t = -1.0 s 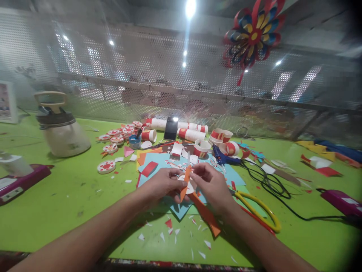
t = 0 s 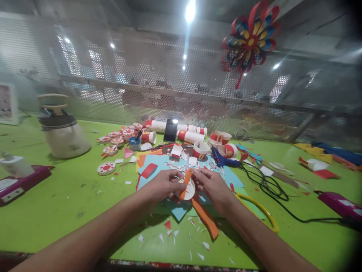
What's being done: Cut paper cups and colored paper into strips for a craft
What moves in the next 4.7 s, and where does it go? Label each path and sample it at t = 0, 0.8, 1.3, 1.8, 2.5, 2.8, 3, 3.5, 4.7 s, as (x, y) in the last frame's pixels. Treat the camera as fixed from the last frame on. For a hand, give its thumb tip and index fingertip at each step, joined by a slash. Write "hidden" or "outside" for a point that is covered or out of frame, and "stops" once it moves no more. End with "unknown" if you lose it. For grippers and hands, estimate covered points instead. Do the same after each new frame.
white paper cup disc with orange strip: (187, 187) (118, 179) (123, 172) (118, 173) stops
red paper rectangle: (149, 171) (149, 171) (149, 171) (149, 171) (157, 166) (179, 169) (188, 177) (187, 177) (187, 174)
left hand: (192, 188)/(186, 184) (123, 177)/(115, 181) (123, 166)/(122, 162) unknown
right hand: (192, 170)/(192, 180) (186, 179)/(184, 182) (186, 182)/(186, 190) (185, 181)/(186, 190) (190, 175)/(189, 181) (193, 170)/(192, 180) (199, 166)/(195, 178) (198, 168)/(199, 179) (183, 187)/(184, 205)

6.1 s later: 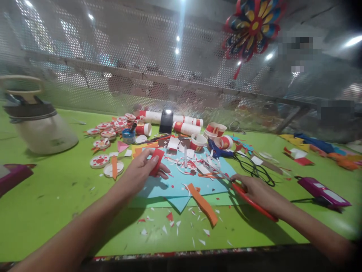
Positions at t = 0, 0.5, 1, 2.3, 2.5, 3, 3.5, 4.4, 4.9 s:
red paper rectangle: (156, 161) (159, 163) (158, 165) (144, 157) (147, 158) (159, 172) (162, 175) (168, 176) (169, 178)
large red and yellow scissors: (233, 184) (244, 182) (247, 190) (209, 179) (210, 194) (234, 209) (227, 206) (215, 200) (216, 202)
long orange paper strip: (203, 204) (203, 204) (203, 204) (203, 204) (203, 204) (206, 204) (206, 197) (205, 184) (205, 184)
left hand: (164, 156)/(162, 160) (165, 158)/(166, 160) (164, 161)/(164, 166) (149, 153)/(149, 155) (152, 155)/(151, 157) (166, 168)/(164, 171) (170, 171)/(168, 174) (174, 169)/(175, 175) (174, 171)/(175, 178)
right hand: (240, 189)/(230, 180) (246, 190)/(230, 171) (247, 201)/(237, 195) (211, 186)/(201, 183) (215, 198)/(204, 197) (239, 213)/(221, 200) unknown

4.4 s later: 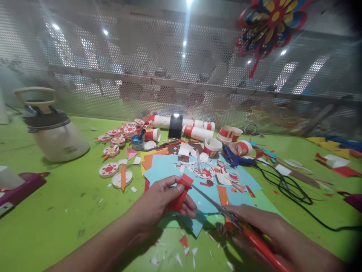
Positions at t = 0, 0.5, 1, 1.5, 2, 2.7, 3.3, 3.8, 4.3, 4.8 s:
red paper rectangle: (180, 192) (183, 194) (183, 195) (182, 196) (168, 185) (177, 190) (179, 192) (178, 192) (177, 192) (172, 195)
large red and yellow scissors: (240, 225) (243, 230) (241, 230) (238, 229) (236, 219) (247, 232) (238, 229) (236, 228) (234, 226) (228, 224)
left hand: (187, 183)/(189, 190) (188, 186)/(190, 195) (188, 186)/(190, 195) (188, 188)/(187, 196) (174, 181)/(176, 182) (184, 187)/(184, 189) (187, 187)/(186, 193) (186, 186)/(186, 192) (185, 187)/(183, 195) (178, 189)/(180, 194)
right hand: (245, 247)/(225, 210) (234, 250)/(215, 211) (230, 250)/(212, 214) (229, 248)/(210, 217) (233, 233)/(214, 217) (248, 248)/(229, 216) (232, 249)/(211, 218) (236, 253)/(218, 211) (224, 243)/(206, 215) (221, 220)/(207, 227)

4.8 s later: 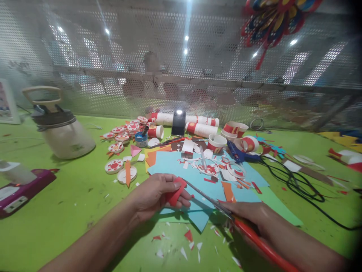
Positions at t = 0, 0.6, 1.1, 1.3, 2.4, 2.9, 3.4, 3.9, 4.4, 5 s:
red paper rectangle: (176, 191) (175, 177) (183, 187) (183, 185) (182, 188) (182, 187) (181, 186) (178, 190) (169, 169) (183, 181)
large red and yellow scissors: (234, 220) (253, 220) (250, 232) (247, 231) (242, 227) (240, 226) (236, 225) (232, 224) (243, 220) (246, 229)
left hand: (182, 185)/(184, 189) (181, 178)/(182, 180) (189, 184)/(191, 190) (189, 184)/(191, 190) (190, 185)/(191, 191) (188, 184)/(188, 193) (188, 184)/(189, 193) (184, 187)/(185, 192) (170, 168)/(174, 171) (189, 180)/(186, 185)
right hand: (226, 216)/(212, 222) (252, 233)/(231, 208) (240, 248)/(216, 214) (237, 248)/(216, 211) (234, 242)/(216, 209) (230, 240)/(212, 204) (223, 240)/(205, 206) (227, 210)/(215, 225) (243, 229)/(225, 212) (237, 243)/(216, 211)

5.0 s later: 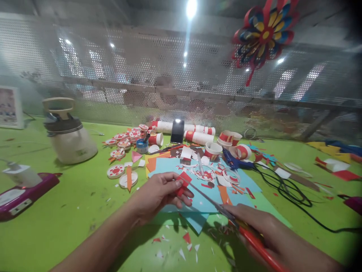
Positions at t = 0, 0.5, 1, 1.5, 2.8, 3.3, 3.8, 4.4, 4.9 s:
red paper rectangle: (183, 184) (183, 184) (183, 183) (183, 183) (162, 169) (165, 172) (180, 170) (173, 163) (160, 167)
large red and yellow scissors: (237, 225) (236, 227) (236, 227) (236, 228) (240, 210) (239, 192) (237, 190) (247, 196) (247, 196)
left hand: (187, 182)/(185, 187) (187, 182)/(186, 187) (188, 183)/(186, 187) (187, 181)/(184, 188) (164, 165)/(166, 167) (170, 168)/(167, 168) (188, 166)/(185, 165) (178, 158)/(176, 158) (159, 159)/(161, 160)
right hand: (230, 237)/(211, 211) (226, 238)/(210, 210) (233, 243)/(217, 208) (228, 242)/(213, 210) (236, 218)/(226, 207) (245, 197)/(241, 187) (243, 197)/(237, 188) (207, 193)/(207, 196) (210, 197)/(207, 195)

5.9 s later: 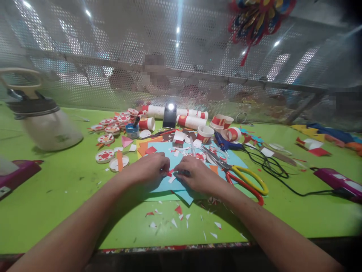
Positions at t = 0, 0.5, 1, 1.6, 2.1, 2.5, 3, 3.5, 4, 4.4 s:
large red and yellow scissors: (233, 172) (233, 172) (233, 172) (233, 172) (233, 172) (233, 172) (227, 174) (225, 169) (224, 174) (219, 164)
small red paper strip: (170, 174) (169, 172) (171, 170) (180, 161) (181, 161) (183, 166) (177, 163) (177, 151) (177, 133) (188, 145)
left hand: (162, 172)/(165, 174) (164, 171)/(165, 172) (167, 171)/(168, 174) (176, 155)/(177, 162) (184, 167)/(179, 169) (186, 172)/(183, 177) (182, 158)/(177, 162) (180, 148)/(176, 151) (179, 128)/(175, 137) (187, 141)/(187, 149)
right hand: (176, 175)/(173, 173) (175, 178)/(173, 181) (171, 174)/(172, 173) (181, 164)/(183, 164) (184, 161)/(185, 161) (186, 165)/(180, 168) (228, 168)/(224, 162) (231, 175)/(228, 162) (226, 181)/(216, 166) (216, 163)/(209, 165)

